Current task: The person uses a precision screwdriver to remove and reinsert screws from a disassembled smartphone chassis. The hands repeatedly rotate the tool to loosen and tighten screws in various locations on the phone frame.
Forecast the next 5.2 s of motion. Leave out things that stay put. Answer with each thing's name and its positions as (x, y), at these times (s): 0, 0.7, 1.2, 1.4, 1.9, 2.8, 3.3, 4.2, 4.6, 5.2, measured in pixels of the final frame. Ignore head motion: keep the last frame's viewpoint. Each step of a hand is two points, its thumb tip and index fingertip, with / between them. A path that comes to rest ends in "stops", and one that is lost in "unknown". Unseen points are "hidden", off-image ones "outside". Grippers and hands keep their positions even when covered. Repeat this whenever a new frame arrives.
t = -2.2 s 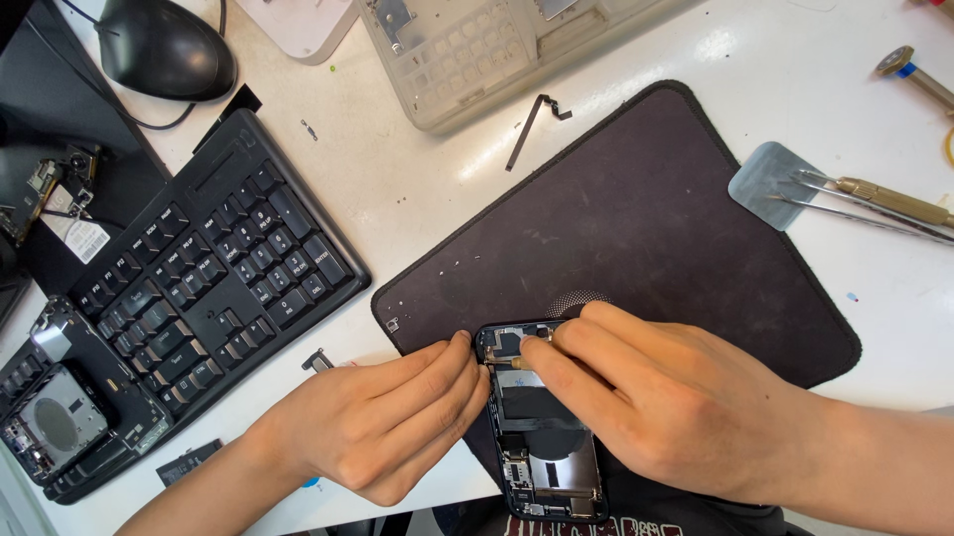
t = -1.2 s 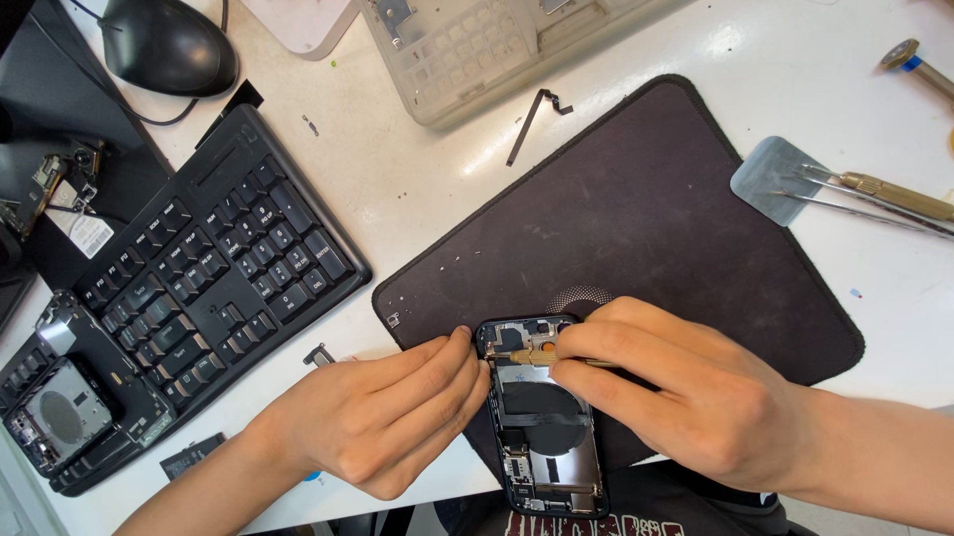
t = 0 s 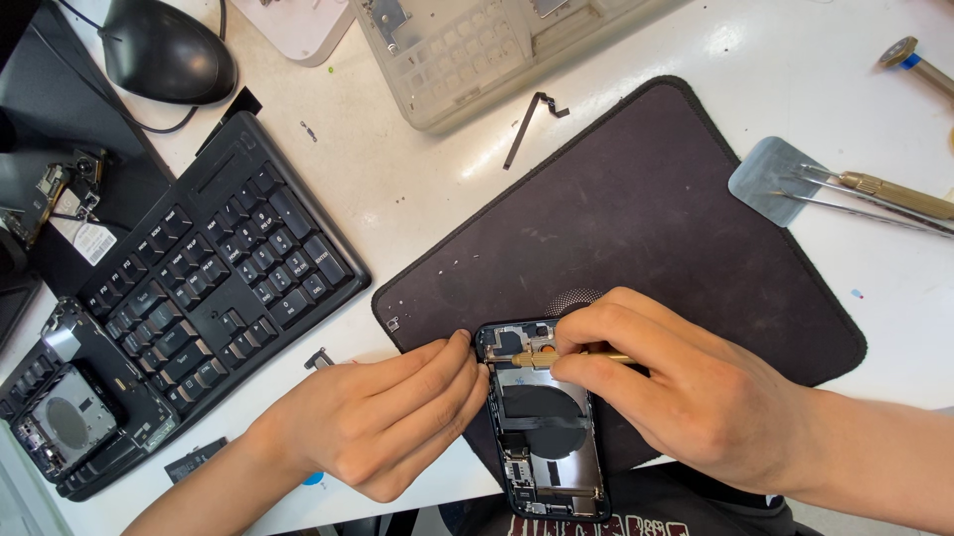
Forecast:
right hand: (576, 403)/(565, 369) (563, 390)/(549, 362) (562, 384)/(552, 365) (545, 388)/(552, 368) (545, 389)/(551, 365) (537, 390)/(549, 367) (544, 389)/(552, 373) (535, 389)/(558, 376) (530, 392)/(555, 378) (525, 390)/(560, 377)

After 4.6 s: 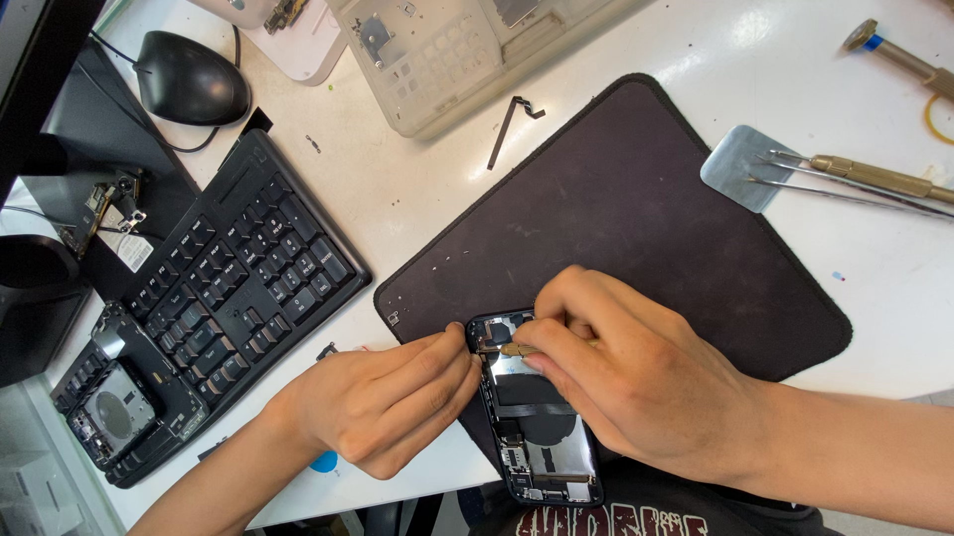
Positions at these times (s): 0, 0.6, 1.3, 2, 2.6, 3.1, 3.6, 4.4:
open dark blue smartphone chassis: (534, 408) (534, 407) (529, 427) (533, 439) (545, 467) (521, 449) (524, 438) (528, 437)
brass precision screwdriver with black collar: (543, 350) (542, 346) (763, 310) (855, 377) (513, 212) (556, 252) (591, 376) (596, 385)
left hand: (450, 381)/(470, 351) (446, 373)/(465, 347) (437, 460)/(430, 427) (579, 485)/(491, 390) (540, 483)/(532, 417) (517, 425)/(472, 403) (533, 419)/(500, 415) (536, 422)/(513, 419)
right hand: (523, 372)/(546, 357) (519, 370)/(552, 357) (742, 295)/(730, 282) (825, 357)/(842, 346) (494, 227)/(493, 104) (532, 261)/(542, 128) (573, 376)/(597, 283) (576, 386)/(600, 296)

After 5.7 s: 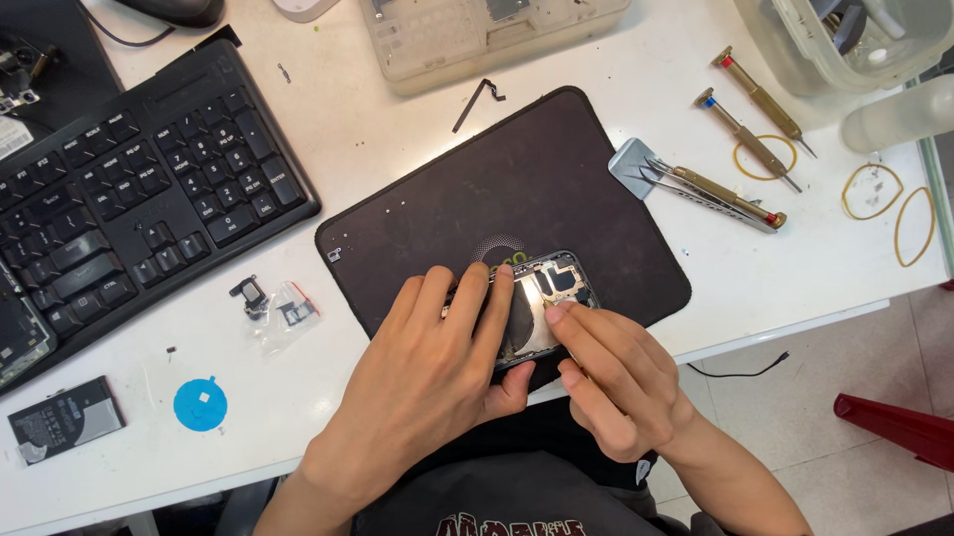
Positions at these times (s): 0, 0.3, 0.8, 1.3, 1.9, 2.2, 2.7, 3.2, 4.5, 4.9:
brass precision screwdriver with black collar: (568, 329) (574, 330) (567, 325) (559, 323) (545, 321) (553, 327) (574, 321) (562, 321) stops
right hand: (565, 355)/(583, 364) (578, 350)/(597, 355) (563, 352)/(571, 354) (565, 342)/(569, 346) (535, 344)/(551, 329) (542, 353)/(558, 337) (586, 347)/(599, 329) (563, 346)/(578, 340) (559, 342)/(569, 340) (563, 348)/(577, 344)

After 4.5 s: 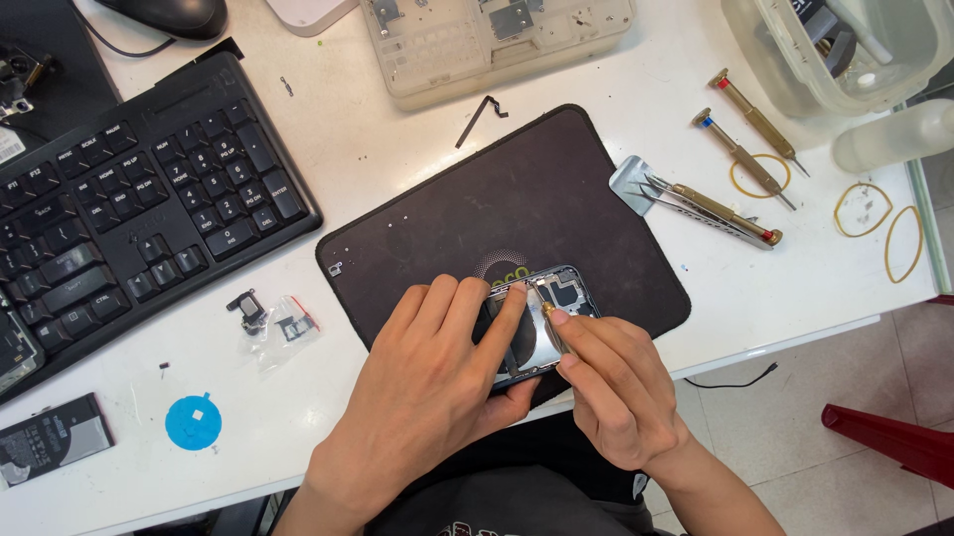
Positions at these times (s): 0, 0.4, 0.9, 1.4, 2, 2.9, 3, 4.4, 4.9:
brass precision screwdriver with black collar: (565, 337) (567, 340) (613, 344) (610, 343) (611, 342) (569, 337) (569, 336) (559, 331) (559, 333)
left hand: (523, 383)/(512, 293) (525, 387)/(510, 295) (525, 363)/(510, 287) (517, 352)/(516, 285) (513, 354)/(517, 290) (543, 378)/(507, 293) stops
right hand: (561, 356)/(573, 354) (566, 362)/(581, 359) (642, 331)/(637, 314) (632, 329)/(625, 313) (626, 327)/(618, 312) (568, 364)/(585, 360) (566, 360)/(582, 356) (548, 350)/(561, 342) (553, 348)/(557, 331)

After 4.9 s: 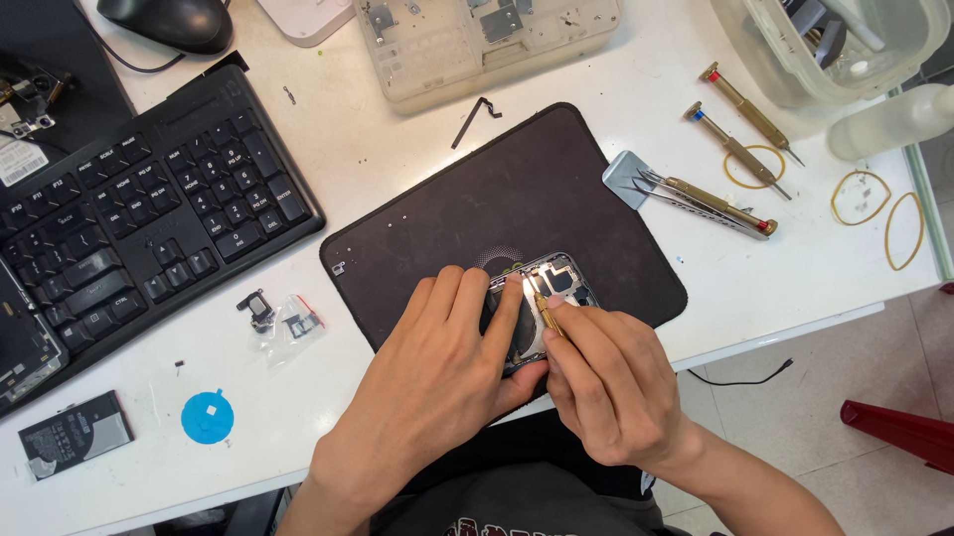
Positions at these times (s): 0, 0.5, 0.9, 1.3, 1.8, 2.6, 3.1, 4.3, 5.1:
right hand: (550, 342)/(553, 325) (544, 346)/(547, 322) (547, 349)/(545, 325) (551, 355)/(549, 330) (552, 355)/(555, 334) (544, 360)/(543, 338) (539, 358)/(540, 334) (538, 351)/(541, 326) (549, 345)/(544, 322)

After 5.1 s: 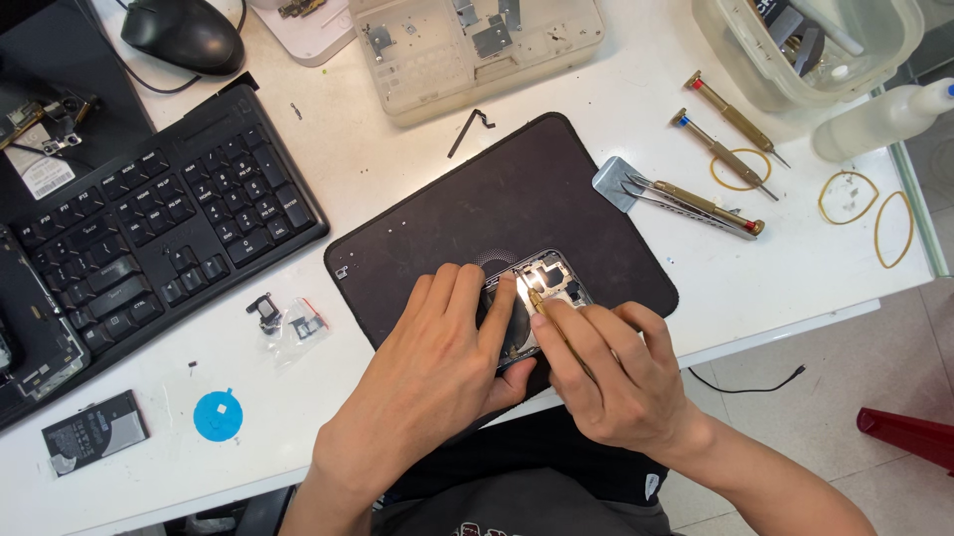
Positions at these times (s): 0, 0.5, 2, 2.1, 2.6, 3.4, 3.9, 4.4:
open dark blue smartphone chassis: (513, 317) (513, 317) (510, 344) (508, 354) (505, 366) (500, 366) (506, 373) (508, 380)
brass precision screwdriver with black collar: (550, 323) (551, 325) (718, 321) (706, 306) (604, 350) (577, 349) (583, 338) (586, 336)
left hand: (524, 365)/(499, 295) (525, 364)/(500, 292) (500, 388)/(514, 306) (506, 385)/(516, 320) (489, 392)/(510, 359) (498, 393)/(499, 353) (510, 417)/(480, 358) (507, 421)/(486, 369)
right hand: (543, 341)/(537, 317) (544, 342)/(538, 316) (740, 305)/(726, 240) (683, 313)/(657, 272) (558, 349)/(545, 333) (583, 327)/(543, 307) (573, 343)/(530, 332) (562, 347)/(527, 336)

